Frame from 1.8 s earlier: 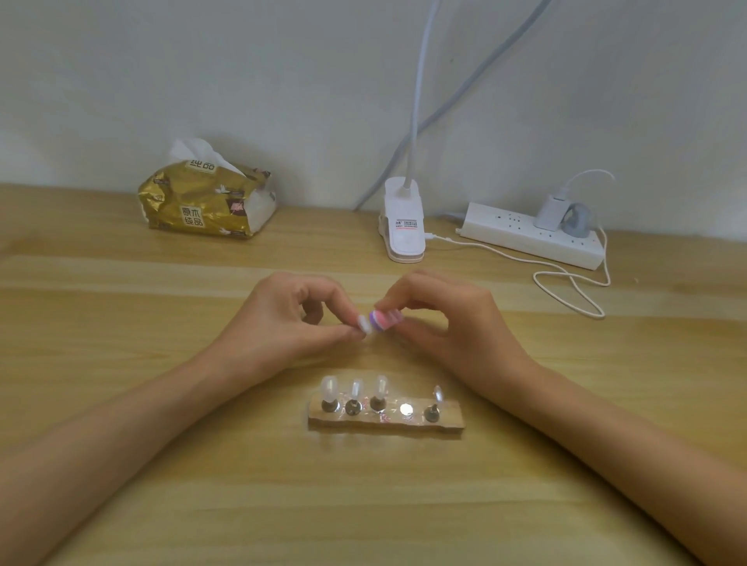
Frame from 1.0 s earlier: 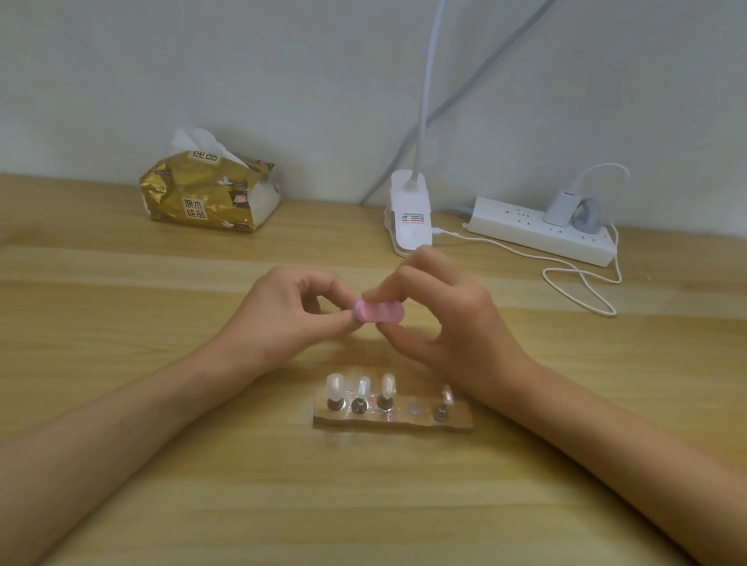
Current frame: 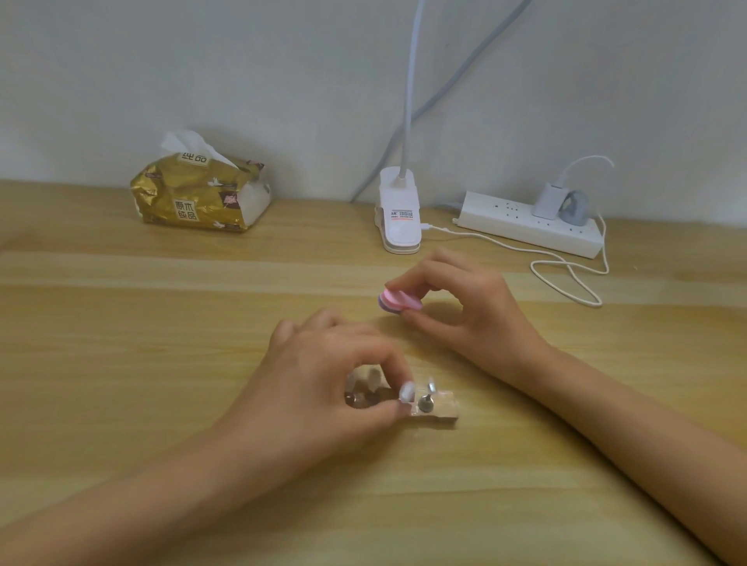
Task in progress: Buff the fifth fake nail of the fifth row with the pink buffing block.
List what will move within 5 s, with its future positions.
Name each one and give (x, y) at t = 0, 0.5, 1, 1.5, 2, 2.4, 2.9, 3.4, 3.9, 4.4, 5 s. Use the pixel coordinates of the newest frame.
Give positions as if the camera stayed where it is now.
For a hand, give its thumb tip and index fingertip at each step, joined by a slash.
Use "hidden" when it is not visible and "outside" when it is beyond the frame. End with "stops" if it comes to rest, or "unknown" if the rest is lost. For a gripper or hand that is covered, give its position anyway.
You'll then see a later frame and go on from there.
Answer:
pink buffing block: (399, 301) (396, 303) (406, 271) (373, 306) (379, 302) (375, 312) (375, 315) (370, 319) (401, 279) (378, 304) (388, 302)
fake nail on metal peg: (430, 392) (430, 384) (364, 292) (355, 310) (362, 312) hidden hidden hidden (369, 308) (365, 310) (365, 314)
left hand: (422, 409)/(411, 383) (447, 402)/(425, 377) (378, 303)/(366, 298) (371, 318)/(358, 321) (368, 320)/(354, 322) (383, 324)/(359, 326) (390, 327)/(364, 324) (380, 327)/(366, 325) (380, 320)/(365, 313) (371, 322)/(356, 318) (371, 323)/(358, 321)
right hand: (406, 310)/(395, 295) (400, 315)/(393, 301) (405, 279)/(408, 258) (379, 301)/(375, 294) (388, 301)/(378, 290) (384, 305)/(374, 296) (385, 308)/(372, 299) (382, 306)/(371, 298) (405, 289)/(399, 266) (382, 305)/(383, 298) (394, 302)/(383, 288)

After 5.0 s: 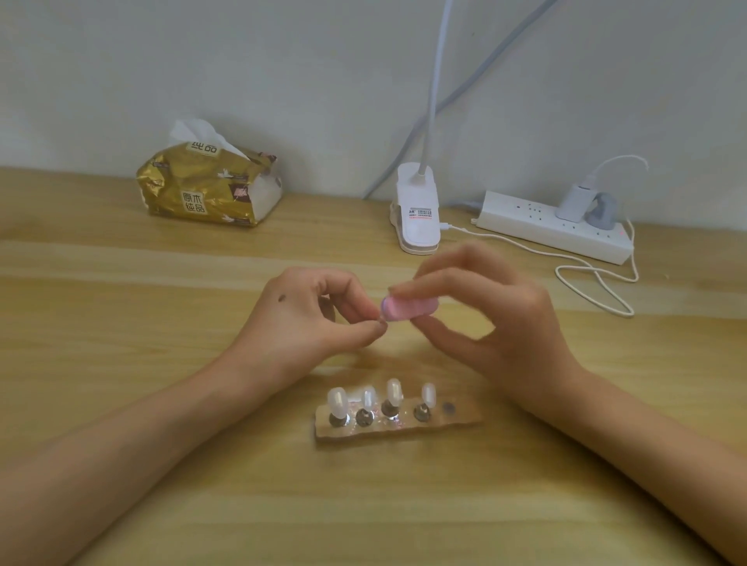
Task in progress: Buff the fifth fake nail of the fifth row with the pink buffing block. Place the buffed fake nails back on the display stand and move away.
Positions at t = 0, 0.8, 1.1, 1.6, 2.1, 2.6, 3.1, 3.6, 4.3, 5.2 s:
pink buffing block: (409, 307) (402, 305) (415, 293) (415, 294) (409, 309) (399, 325) (394, 322) (407, 311) hidden (414, 316)
fake nail on metal peg: (383, 319) (384, 320) (386, 322) (386, 321) (388, 324) (387, 325) (387, 325) (386, 326) (479, 392) (458, 409)
left hand: (389, 328)/(376, 327) (404, 332)/(373, 328) (397, 333)/(373, 327) (400, 337)/(374, 327) (405, 334)/(376, 330) (411, 336)/(374, 335) (407, 343)/(376, 333) (401, 337)/(376, 335) (503, 425)/(481, 388) (366, 452)/(364, 413)
right hand: (414, 307)/(403, 291) (410, 309)/(398, 297) (413, 301)/(411, 293) (415, 304)/(407, 292) (414, 312)/(401, 298) (411, 315)/(396, 303) (408, 316)/(400, 307) (412, 318)/(405, 312) (423, 331)/(406, 312) (418, 323)/(402, 311)

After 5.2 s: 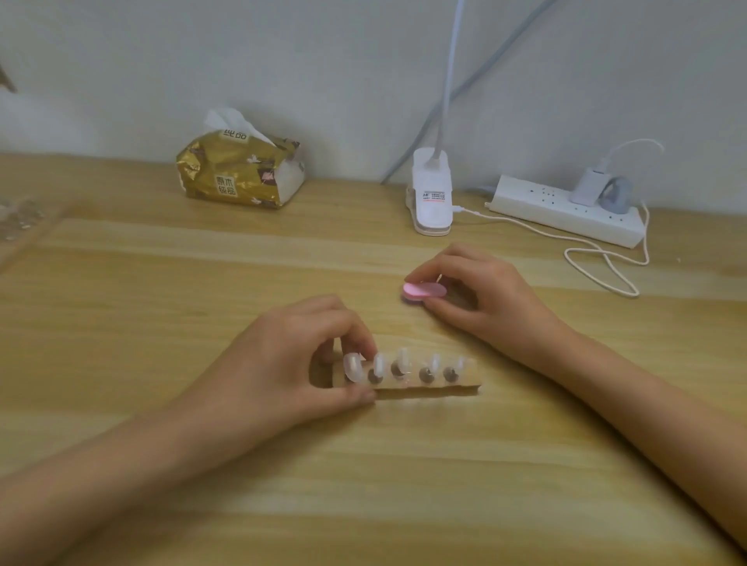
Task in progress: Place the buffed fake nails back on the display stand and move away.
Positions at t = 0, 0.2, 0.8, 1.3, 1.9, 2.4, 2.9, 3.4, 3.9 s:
pink buffing block: (424, 291) (424, 291) (422, 291) (377, 303) (385, 289) (434, 278) stops
wooden nail display stand: (407, 376) (410, 378) (413, 374) (413, 374) (413, 374) (413, 374) (413, 374) outside outside
fake nail on metal peg: (431, 368) (438, 377) (436, 361) (436, 361) (436, 361) (436, 361) (436, 361) outside hidden
fake nail on metal peg: (456, 368) (462, 379) (460, 365) (460, 365) (460, 365) (460, 365) (460, 365) outside hidden
large fake nail on metal peg: (354, 368) (357, 375) (364, 351) (367, 322) (363, 306) (357, 322) (363, 349) (688, 310) hidden
left hand: (376, 401)/(374, 368) (371, 399)/(376, 362) (369, 370)/(368, 359) (379, 327)/(371, 325) (372, 327)/(365, 310) (370, 330)/(359, 328) (365, 365)/(364, 351) (570, 403)/(576, 381) outside
right hand: (427, 298)/(413, 286) (428, 298)/(411, 287) (426, 300)/(408, 290) (383, 298)/(371, 281) (391, 292)/(381, 269) (431, 284)/(428, 273) (487, 419)/(448, 359) outside outside

